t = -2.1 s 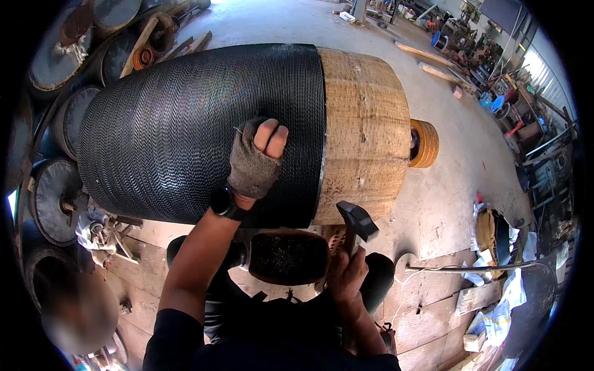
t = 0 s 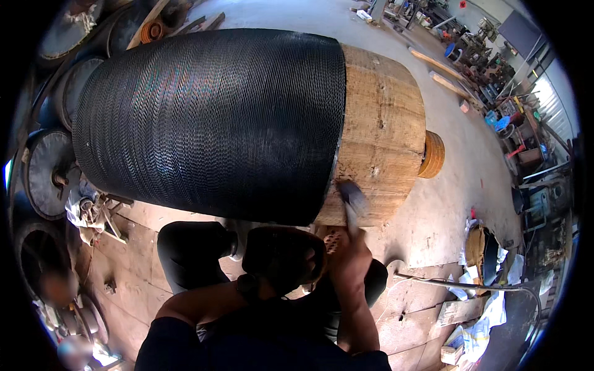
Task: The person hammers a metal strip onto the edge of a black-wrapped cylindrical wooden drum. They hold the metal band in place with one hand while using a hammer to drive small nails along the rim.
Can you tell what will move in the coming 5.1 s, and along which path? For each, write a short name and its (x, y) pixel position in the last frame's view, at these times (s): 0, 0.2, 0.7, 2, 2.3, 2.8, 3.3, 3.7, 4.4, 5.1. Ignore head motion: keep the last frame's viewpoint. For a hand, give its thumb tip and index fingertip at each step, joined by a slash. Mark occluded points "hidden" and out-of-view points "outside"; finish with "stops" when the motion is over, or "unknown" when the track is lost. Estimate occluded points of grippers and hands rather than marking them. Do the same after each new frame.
hammer with steel head: (352, 210) (356, 217) (385, 262) (344, 218) (343, 213) (345, 205) (356, 222) (357, 221) (361, 217) (357, 221)
left hand: (315, 269)/(317, 264) (313, 260)/(315, 253) (288, 162)/(298, 149) (314, 196)/(327, 174) (322, 192)/(332, 162) (327, 189)/(334, 157) (300, 252)/(309, 229) (309, 264)/(305, 251) (317, 272)/(309, 254) (292, 161)/(304, 146)
right hand: (346, 235)/(347, 237) (349, 241)/(350, 244) (351, 246)/(349, 248) (334, 243)/(336, 246) (332, 240)/(337, 240) (337, 236)/(344, 234) (338, 242)/(346, 236) (345, 241)/(344, 238) (346, 241)/(341, 247) (345, 243)/(344, 247)

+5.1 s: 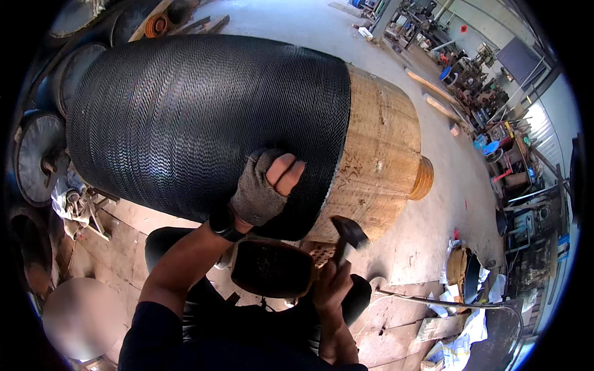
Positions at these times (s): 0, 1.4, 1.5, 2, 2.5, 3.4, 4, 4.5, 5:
hammer with steel head: (346, 240) (333, 234) (333, 232) (335, 227) (363, 259) (345, 231) (356, 242) (346, 238) (340, 221)
left hand: (289, 180)/(304, 167) (313, 215)/(323, 198) (315, 213)/(324, 195) (324, 208)/(336, 181) (304, 263)/(314, 241) (298, 289)/(305, 278) (296, 269)/(308, 251) (288, 179)/(300, 167) (289, 173)/(303, 158)
right hand: (333, 261)/(332, 264) (323, 258)/(328, 256) (323, 257)/(327, 256) (329, 254)/(333, 251) (334, 258)/(339, 256) (332, 257)/(331, 255) (331, 255)/(334, 262) (332, 258)/(332, 260) (336, 249)/(336, 251)

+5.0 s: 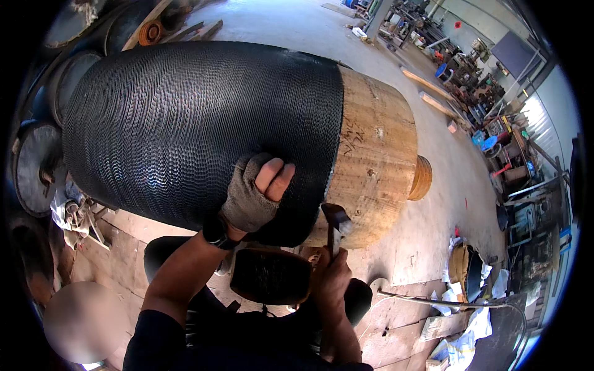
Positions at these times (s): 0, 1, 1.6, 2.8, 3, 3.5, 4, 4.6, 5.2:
hammer with steel head: (335, 227) (331, 240) (340, 235) (355, 263) (333, 226) (360, 262) (335, 228) (363, 260) (334, 238)
left hand: (280, 182)/(294, 167) (305, 218)/(315, 200) (314, 212)/(324, 183) (298, 285)/(297, 272) (297, 284)/(297, 269) (295, 287)/(300, 272) (294, 286)/(292, 276) (281, 183)/(295, 169) (274, 159)/(289, 150)
right hand: (332, 255)/(332, 258) (322, 264)/(327, 262) (330, 259)/(334, 253) (329, 259)/(330, 256) (324, 248)/(325, 253) (329, 266)/(332, 262) (327, 251)/(332, 254) (334, 262)/(334, 265) (324, 262)/(329, 263)

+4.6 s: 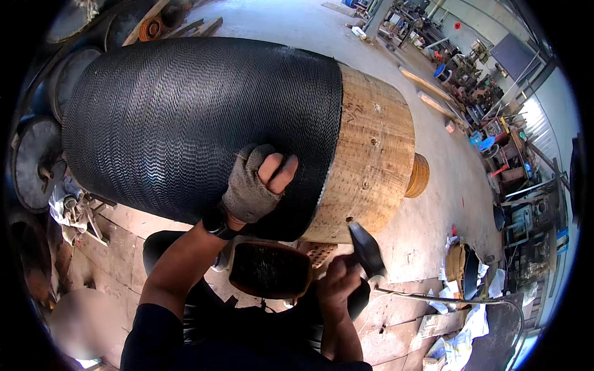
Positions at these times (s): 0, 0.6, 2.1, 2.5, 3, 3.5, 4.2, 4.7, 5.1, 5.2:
hammer with steel head: (362, 254) (333, 233) (358, 253) (336, 235) (339, 235) (364, 268) (340, 232) (327, 230) stops
left hand: (283, 176)/(297, 162) (276, 153)/(292, 144) (304, 247)/(316, 220) (297, 287)/(300, 279) (300, 284)/(301, 278) (281, 206)/(289, 190) (280, 172)/(290, 157) (271, 152)/(294, 138) (304, 217)/(317, 201) (303, 216)/(317, 199)
right hand: (334, 256)/(334, 259) (324, 256)/(328, 257) (336, 266)/(341, 255) (317, 251)/(322, 255) (326, 257)/(327, 258) (331, 259)/(330, 264) (325, 250)/(330, 251) (318, 251)/(326, 250) (319, 255)/(326, 256) (319, 255)/(326, 255)

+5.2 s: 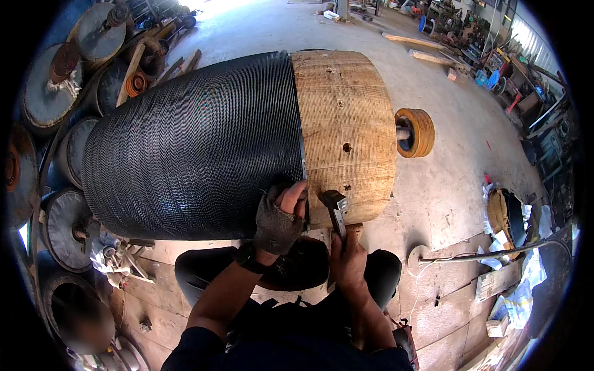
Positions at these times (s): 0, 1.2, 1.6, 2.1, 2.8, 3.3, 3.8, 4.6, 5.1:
hammer with steel head: (336, 211) (338, 210) (358, 222) (357, 217) (368, 230) (349, 212) (338, 212) (335, 205) (346, 210)
left hand: (300, 202)/(304, 182) (315, 269)/(310, 254) (320, 269)/(320, 250) (322, 267)/(322, 258) (265, 165)/(264, 151) (261, 153)/(263, 136) (248, 131)/(258, 113) (306, 197)/(305, 168) (316, 192)/(307, 156)
right hand: (334, 237)/(342, 236) (335, 235)/(340, 230) (341, 244)/(342, 242) (336, 234)/(344, 238) (340, 238)/(344, 242) (344, 236)/(343, 240) (338, 235)/(345, 234) (334, 231)/(341, 229) (338, 230)/(345, 224)

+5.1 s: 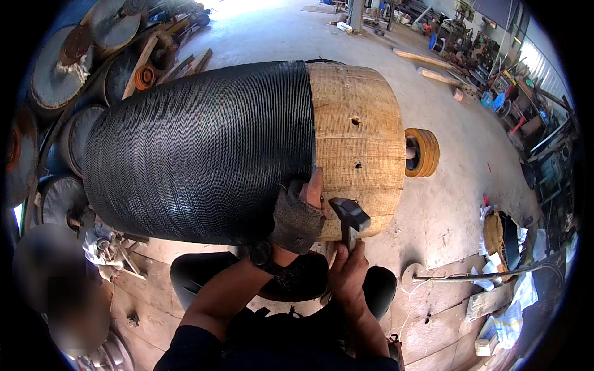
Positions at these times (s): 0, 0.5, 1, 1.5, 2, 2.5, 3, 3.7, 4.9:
hammer with steel head: (349, 224) (350, 219) (379, 246) (349, 216) (387, 255) (353, 219) (361, 242) (339, 218) (345, 212)
left hand: (321, 204)/(316, 167) (317, 282)/(318, 267) (315, 286)/(319, 263) (297, 219)/(299, 203) (283, 181)/(286, 165) (283, 179)/(287, 165) (268, 161)/(277, 148) (306, 203)/(307, 181) (316, 198)/(314, 170)
right hand: (340, 243)/(347, 237) (341, 243)/(342, 244) (339, 249)/(341, 246) (334, 243)/(341, 245) (346, 249)/(348, 249) (345, 239)/(347, 240) (343, 242)/(345, 239) (334, 244)/(340, 243) (342, 240)/(347, 234)

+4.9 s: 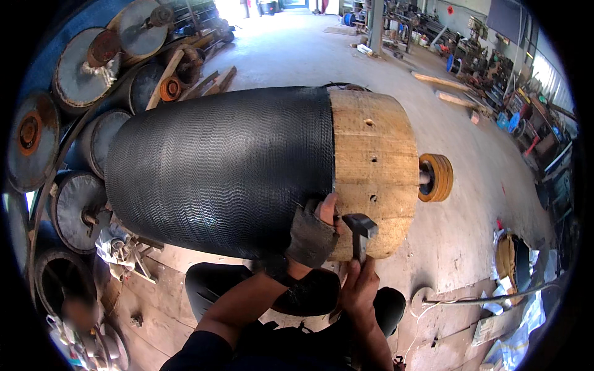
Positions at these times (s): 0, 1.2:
hammer with steel head: (360, 235) (376, 255)
left hand: (333, 220)/(333, 194) (330, 296)/(334, 286)

